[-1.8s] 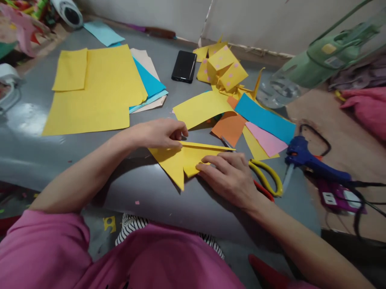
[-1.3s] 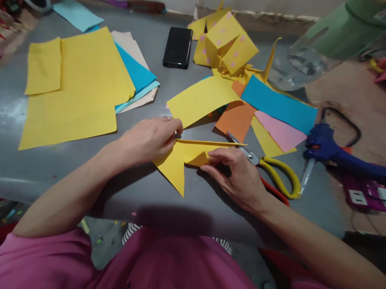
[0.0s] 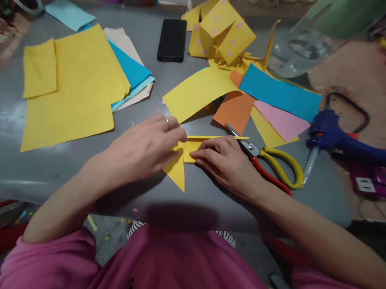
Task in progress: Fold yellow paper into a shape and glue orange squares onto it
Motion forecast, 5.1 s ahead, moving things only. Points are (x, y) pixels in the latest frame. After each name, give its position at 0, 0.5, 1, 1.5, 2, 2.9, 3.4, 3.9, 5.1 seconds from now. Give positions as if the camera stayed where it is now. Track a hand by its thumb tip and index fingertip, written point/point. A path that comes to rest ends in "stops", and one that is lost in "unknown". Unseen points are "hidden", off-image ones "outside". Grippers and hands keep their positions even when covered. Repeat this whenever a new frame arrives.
folded yellow paper with rolled edge: (184, 151) (182, 166) (182, 169) (182, 167) (181, 167) stops
left hand: (179, 150)/(180, 146) (169, 207)/(175, 178) (172, 186)/(177, 177) (179, 186)/(177, 174) (175, 173)/(173, 163) (178, 178)/(176, 168) (175, 180)/(179, 170) (187, 204)/(181, 172) (166, 185)/(177, 172)
right hand: (196, 159)/(191, 155) (192, 182)/(191, 171) (193, 182)/(191, 173) (193, 181)/(191, 173) (192, 179)/(191, 172) (193, 179)/(190, 171) (193, 179)/(189, 168) stops

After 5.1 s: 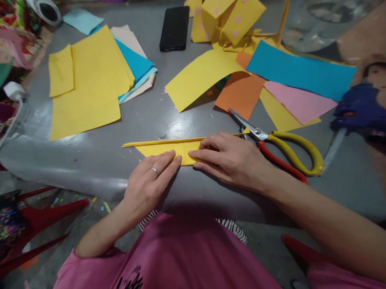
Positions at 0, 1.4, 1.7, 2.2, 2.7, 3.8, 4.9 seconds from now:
left hand: (169, 169)/(180, 157) (203, 204)/(183, 159) (204, 210)/(188, 161) (205, 206)/(189, 161) (196, 201)/(188, 161) (200, 205)/(190, 160) (164, 199)/(155, 160)
right hand: (195, 163)/(190, 155) (195, 162)/(192, 154) (196, 161)/(192, 154) (197, 176)/(194, 165) (200, 182)/(193, 161) (209, 191)/(207, 163) (181, 194)/(186, 158)

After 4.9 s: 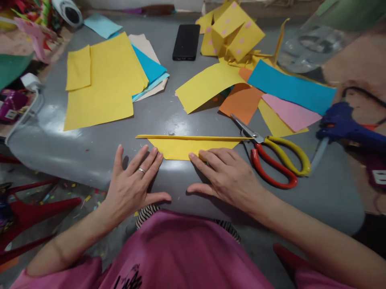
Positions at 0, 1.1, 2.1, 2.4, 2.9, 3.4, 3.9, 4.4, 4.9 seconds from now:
folded yellow paper with rolled edge: (188, 147) (191, 149) (217, 87) (215, 99) (214, 100) (218, 104) (214, 108) (212, 110) (215, 108)
left hand: (169, 193)/(164, 155) (180, 139)/(181, 139) (218, 81)/(204, 90) (216, 97)/(213, 100) (213, 101)/(208, 105) (221, 97)/(220, 114) (225, 111)/(219, 121) (225, 114)/(221, 120) (217, 114)/(217, 127)
right hand: (186, 188)/(192, 155) (197, 151)/(200, 144) (221, 103)/(225, 111) (224, 103)/(223, 119) (235, 98)/(230, 108) (230, 104)/(235, 113) (223, 113)/(227, 116) (224, 117)/(222, 120) (228, 113)/(222, 112)

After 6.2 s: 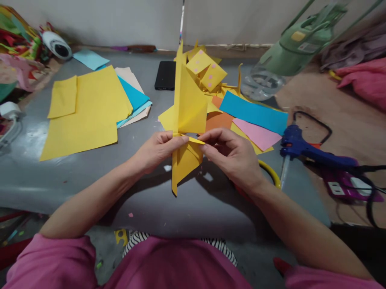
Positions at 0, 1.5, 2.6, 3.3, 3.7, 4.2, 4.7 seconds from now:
folded yellow paper with rolled edge: (186, 135) (186, 135) (186, 136) (185, 138) (185, 140) (184, 139) (186, 143)
left hand: (195, 135)/(195, 146) (197, 134)/(200, 146) (198, 136)/(196, 151) (199, 140)/(192, 145) (197, 143)/(193, 148) (195, 142)/(193, 142) (197, 147)/(194, 146)
right hand: (198, 144)/(196, 142) (199, 142)/(203, 143) (198, 142)/(201, 142) (195, 144)/(197, 146) (195, 144)/(200, 149) (192, 142)/(197, 148) (192, 145)/(195, 149)

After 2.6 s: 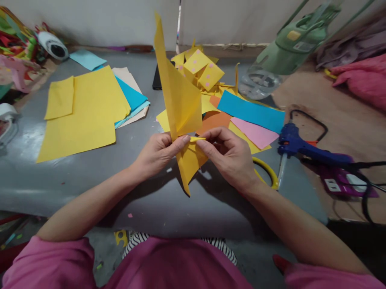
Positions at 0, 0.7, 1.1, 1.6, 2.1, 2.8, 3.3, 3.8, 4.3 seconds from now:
folded yellow paper with rolled edge: (184, 135) (183, 138) (183, 139) (182, 139) (184, 142) (189, 140) (187, 141) (186, 141) (181, 146)
left hand: (195, 135)/(194, 150) (197, 140)/(190, 145) (195, 142)/(191, 148) (193, 141)/(191, 141) (195, 146)/(192, 145) (196, 139)/(189, 147) (193, 143)/(190, 147) (191, 141)/(186, 146) (190, 141)/(187, 144)
right hand: (196, 141)/(199, 141) (193, 144)/(195, 145) (193, 143)/(198, 148) (190, 141)/(196, 147) (190, 144)/(193, 148) (189, 143)/(185, 138) (188, 146)/(185, 141) (201, 139)/(196, 134) (194, 146)/(191, 146)

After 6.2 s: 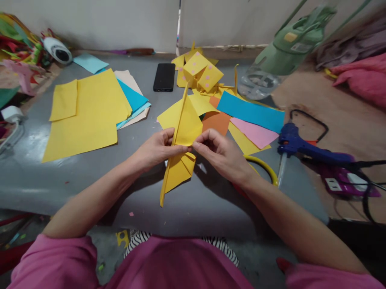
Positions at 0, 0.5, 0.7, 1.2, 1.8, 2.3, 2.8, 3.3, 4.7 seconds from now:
left hand: (196, 149)/(191, 140) (186, 145)/(189, 142) (186, 146)/(188, 142) (187, 148)/(190, 144) (186, 148)/(188, 140) (191, 152)/(192, 138) (192, 149)/(191, 137) (193, 148)/(192, 136) (194, 146)/(187, 133)
right hand: (193, 143)/(197, 147) (192, 144)/(195, 146) (191, 143)/(192, 144) (189, 150)/(189, 149) (191, 146)/(191, 148) (189, 146)/(192, 149) (188, 146)/(192, 148) (190, 144)/(201, 142) (191, 140)/(197, 143)

